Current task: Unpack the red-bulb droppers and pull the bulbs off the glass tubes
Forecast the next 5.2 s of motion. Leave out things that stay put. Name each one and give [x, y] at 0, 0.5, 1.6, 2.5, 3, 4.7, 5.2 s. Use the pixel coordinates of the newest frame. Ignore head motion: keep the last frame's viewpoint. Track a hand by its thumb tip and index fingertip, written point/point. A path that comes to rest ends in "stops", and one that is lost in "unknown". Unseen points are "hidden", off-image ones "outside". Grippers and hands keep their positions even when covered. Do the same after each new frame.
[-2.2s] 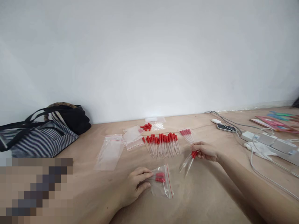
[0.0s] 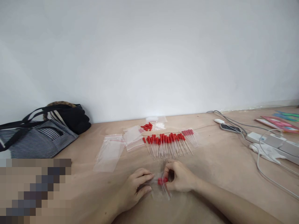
clear zip bag with red seal: [159, 185] [158, 188] [160, 187] [140, 184] [115, 152] [114, 156] [114, 156]
bunch of red-bulb droppers: [158, 181] [160, 186] [167, 185] [178, 159] [148, 151] [150, 146] hidden
clear zip bag with red seal: [191, 138] [191, 138] [191, 138] [191, 138] [191, 138] [202, 139] [165, 172]
left hand: [151, 188]/[157, 178] [150, 187]/[157, 179] [150, 187]/[156, 177] [133, 172]/[131, 174] [133, 154]/[133, 153] [145, 152]/[145, 153] [156, 156]/[160, 156]
right hand: [165, 187]/[166, 181] [165, 197]/[166, 187] [176, 194]/[176, 186] [182, 152]/[182, 149] [150, 147]/[151, 143] [205, 131]/[201, 135] [173, 160]/[176, 164]

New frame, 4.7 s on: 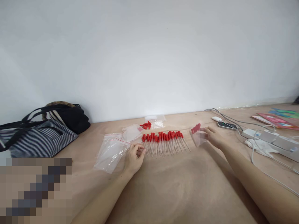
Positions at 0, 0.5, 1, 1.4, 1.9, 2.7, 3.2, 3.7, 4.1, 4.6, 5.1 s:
clear zip bag with red seal: [199, 136] [162, 166] [146, 183] [151, 186] [146, 189] [143, 193] stops
left hand: [145, 150]/[144, 151] [155, 153]/[159, 153] [154, 164]/[156, 164] [158, 172]/[166, 171] [161, 170]/[159, 174] [155, 170]/[159, 177] [155, 170]/[159, 178] [158, 172]/[161, 174] [157, 169]/[158, 176] stops
right hand: [202, 129]/[199, 132] [171, 156]/[174, 160] [160, 170]/[162, 174] [163, 172]/[167, 179] [167, 174]/[163, 176] [165, 179]/[165, 183] [164, 179]/[163, 183] [165, 176]/[165, 180] [166, 172]/[169, 176] [165, 178]/[165, 184] [164, 177]/[164, 181]

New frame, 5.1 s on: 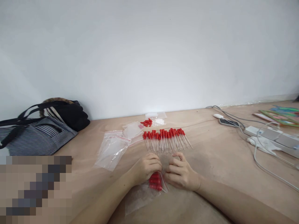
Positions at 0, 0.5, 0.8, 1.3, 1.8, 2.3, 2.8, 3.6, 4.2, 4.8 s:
clear zip bag with red seal: [145, 190] [146, 191] [145, 191] [149, 187] [155, 180] [155, 179] [155, 180] [159, 179] [158, 178] [156, 174]
left hand: [159, 166]/[161, 175] [160, 167]/[161, 176] [161, 171]/[162, 178] [156, 167]/[160, 173] [159, 202]/[162, 167] [154, 202]/[153, 162] [156, 196]/[155, 163] [155, 194]/[156, 168] [155, 190]/[156, 167] [152, 183]/[155, 166]
right hand: [166, 174]/[166, 179] [167, 175]/[167, 180] [167, 176]/[167, 180] [170, 171]/[171, 175] [174, 175]/[172, 176] [173, 166]/[171, 165] [166, 174]/[166, 174] [192, 145]/[193, 149] [171, 174]/[172, 173] [166, 176]/[162, 164]

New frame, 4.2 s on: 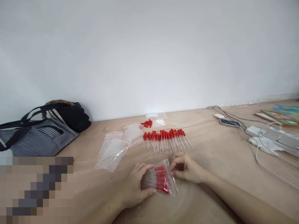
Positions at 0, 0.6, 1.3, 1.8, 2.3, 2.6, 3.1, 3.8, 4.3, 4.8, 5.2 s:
clear zip bag with red seal: [158, 179] [157, 175] [157, 175] [158, 175] [158, 174] [158, 173] stops
bunch of red-bulb droppers: hidden hidden [158, 174] [159, 174] [160, 170] [160, 170] [164, 170] [171, 163] [172, 158] [187, 137] [181, 136]
left hand: [155, 191]/[156, 168] [152, 184]/[155, 167] [151, 176]/[157, 168] stops
right hand: [171, 175]/[172, 174] [166, 176]/[162, 165] [164, 181]/[160, 173] [164, 180]/[158, 173] [165, 171]/[163, 170] [164, 174]/[166, 170] [169, 176]/[168, 172] [173, 167]/[170, 162] [172, 158]/[175, 157] [186, 133]/[188, 130] [176, 133]/[178, 130]

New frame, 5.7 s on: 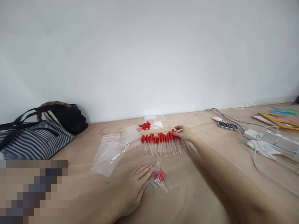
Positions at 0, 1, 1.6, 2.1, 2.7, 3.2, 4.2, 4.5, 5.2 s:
clear zip bag with red seal: [158, 178] [156, 176] [156, 177] [156, 178] [140, 192] [110, 153] [102, 158] stops
bunch of red-bulb droppers: [157, 177] [157, 174] [159, 178] [168, 169] [178, 155] [176, 141] [176, 140] hidden hidden
single red-bulb glass dropper: hidden hidden hidden hidden hidden hidden [145, 145] [145, 145] [142, 139]
left hand: [148, 183]/[156, 170] [148, 183]/[154, 168] [148, 185]/[154, 168] [148, 185]/[152, 167] [139, 183]/[132, 182] [113, 141]/[101, 137] [142, 174]/[142, 158] [143, 150]/[141, 151] [143, 142]/[143, 146]
right hand: [173, 134]/[174, 129] [161, 180]/[161, 173] [163, 185]/[164, 179] [172, 168]/[171, 163] [179, 142]/[179, 141] [173, 131]/[174, 131] [169, 165]/[164, 159] [169, 186]/[161, 173] [169, 185]/[162, 174]

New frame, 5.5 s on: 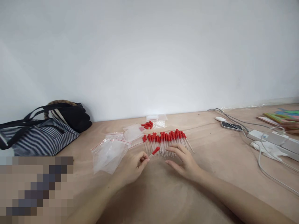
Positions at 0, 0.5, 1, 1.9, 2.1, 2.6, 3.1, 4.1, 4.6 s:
single red-bulb glass dropper: [153, 154] [157, 171] [157, 168] hidden hidden hidden hidden hidden hidden
red rubber bulb: [156, 151] [161, 169] [162, 166] [195, 137] [194, 139] [190, 142] stops
left hand: [148, 158]/[148, 164] [153, 172]/[151, 180] [153, 170]/[150, 181] [140, 148]/[140, 153] [142, 147]/[141, 151] [138, 143]/[140, 138] [134, 142]/[137, 139] [146, 136]/[143, 140] unknown
right hand: [169, 163]/[164, 153] [162, 169]/[161, 169] [168, 164]/[165, 163] [192, 138]/[194, 140] [191, 140]/[193, 142] [183, 139]/[183, 141] [133, 158]/[135, 147] [171, 169]/[171, 170] [173, 166]/[172, 168]

